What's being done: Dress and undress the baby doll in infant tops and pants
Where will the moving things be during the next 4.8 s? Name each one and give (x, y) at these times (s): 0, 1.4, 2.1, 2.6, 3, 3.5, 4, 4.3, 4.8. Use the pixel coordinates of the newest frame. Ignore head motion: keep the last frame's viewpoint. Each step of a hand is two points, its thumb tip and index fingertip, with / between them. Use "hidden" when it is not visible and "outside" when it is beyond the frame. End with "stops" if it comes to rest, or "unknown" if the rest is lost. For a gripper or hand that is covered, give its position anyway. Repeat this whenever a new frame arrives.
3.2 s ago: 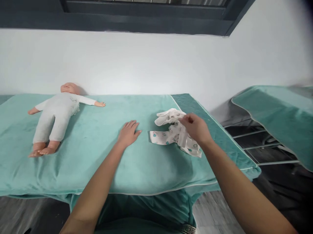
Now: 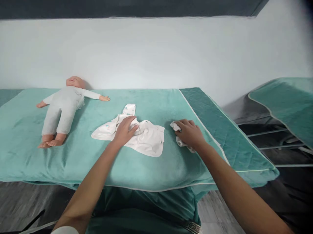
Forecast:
white printed long-sleeved infant top: (137, 135) (134, 118) (131, 122) (129, 131) (129, 127) (131, 121) stops
crumpled white printed infant pants: (180, 133) (190, 136) stops
left hand: (138, 126)/(137, 118) (106, 95)/(109, 92) (85, 102)/(88, 96) (120, 123)/(122, 119) (118, 114)/(115, 107) (122, 108)/(118, 104) (123, 122)/(120, 115) (117, 134)/(121, 127) (112, 134)/(118, 131)
right hand: (179, 130)/(175, 123) (160, 91)/(158, 85) (165, 102)/(159, 99) (130, 122)/(133, 116) (133, 114)/(139, 104) (136, 109)/(141, 103) (128, 122)/(133, 114) (134, 138)/(135, 128) (151, 136)/(148, 136)

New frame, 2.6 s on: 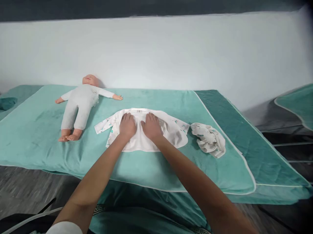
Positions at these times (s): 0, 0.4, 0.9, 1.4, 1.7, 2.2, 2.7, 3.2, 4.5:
white printed long-sleeved infant top: (141, 131) (141, 126) (142, 121) stops
left hand: (133, 122)/(134, 119) (131, 114)/(128, 106) (135, 107)/(130, 103) (135, 121)/(132, 115) (129, 133)/(133, 127) (125, 133)/(131, 130) (112, 123)/(108, 115) (105, 118)/(103, 112) (106, 125)/(105, 122)
right hand: (142, 122)/(146, 116) (146, 114)/(153, 105) (148, 109)/(154, 103) (141, 122)/(145, 114) (147, 139)/(147, 129) (165, 138)/(161, 137) (157, 134)/(152, 132) (131, 114)/(132, 107) (120, 113)/(120, 106)

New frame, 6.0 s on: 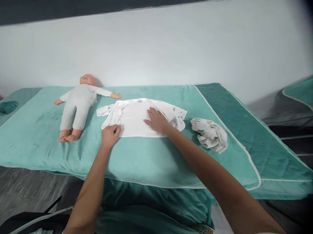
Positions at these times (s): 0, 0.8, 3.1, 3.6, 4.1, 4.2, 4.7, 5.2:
baby doll with white cloth body: (80, 98) (80, 98) (132, 102) (141, 112) (143, 113) (145, 114) stops
white printed long-sleeved infant top: (140, 118) (140, 119) (158, 120) (158, 120) (126, 125) stops
left hand: (118, 126)/(119, 131) (117, 125)/(112, 133) (124, 110)/(125, 105) (133, 118)/(134, 114) (122, 115)/(125, 113) (118, 112)/(119, 109) (107, 106)/(107, 107) (124, 103)/(124, 105)
right hand: (144, 120)/(147, 110) (180, 113)/(182, 110) (130, 81)/(140, 76) (136, 90)/(140, 85) (118, 108)/(119, 106) (120, 105)/(122, 103) (122, 105)/(128, 105) (127, 105)/(128, 107)

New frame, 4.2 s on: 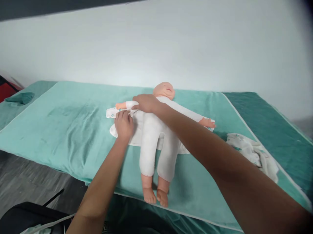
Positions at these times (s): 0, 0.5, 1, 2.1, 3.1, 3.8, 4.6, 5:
baby doll with white cloth body: (159, 121) (162, 120) (161, 120) (155, 113) (156, 114) (150, 110) (146, 111) (144, 110)
white printed long-sleeved infant top: (137, 131) (137, 128) (138, 131) (171, 134) (170, 133) (171, 130) stops
left hand: (129, 116)/(131, 112) (118, 108)/(118, 108) (138, 106)/(137, 109) (137, 101)/(137, 103) (145, 108)/(146, 105) (178, 107)/(183, 101) (167, 104)/(172, 104) (164, 108)/(167, 105)
right hand: (132, 108)/(135, 105) (135, 109)/(141, 108) (140, 108)/(140, 110) (169, 113)/(169, 104) (164, 112)/(165, 104) (164, 113)/(161, 106) (196, 105)/(198, 110) unknown

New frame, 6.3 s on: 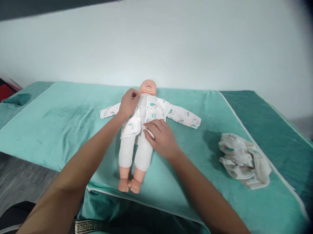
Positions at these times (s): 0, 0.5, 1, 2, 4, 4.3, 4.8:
baby doll with white cloth body: (143, 115) (143, 115) (143, 115) (144, 115) (147, 110) stops
white printed long-sleeved infant top: (152, 112) (148, 114) (146, 115) (148, 117) hidden (144, 111) (151, 112)
left hand: (139, 95)/(139, 97) (134, 136)/(136, 130) (130, 138)/(134, 137) (129, 112)/(132, 111) unknown
right hand: (146, 131)/(142, 126) (144, 134)/(140, 133) (150, 128)/(146, 125) (161, 112)/(164, 122) (149, 128)/(148, 123) (145, 133)/(146, 125) (166, 123)/(170, 119)

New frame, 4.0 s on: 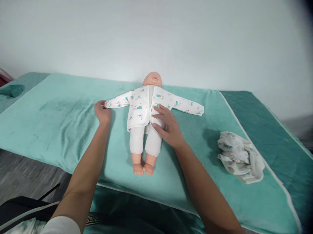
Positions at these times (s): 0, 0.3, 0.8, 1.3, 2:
white printed long-sleeved infant top: hidden (145, 107) (153, 108) stops
right hand: (152, 124)/(151, 119) (148, 129)/(149, 121) (169, 119)/(172, 116) (168, 134)/(170, 132) (175, 136)/(176, 134)

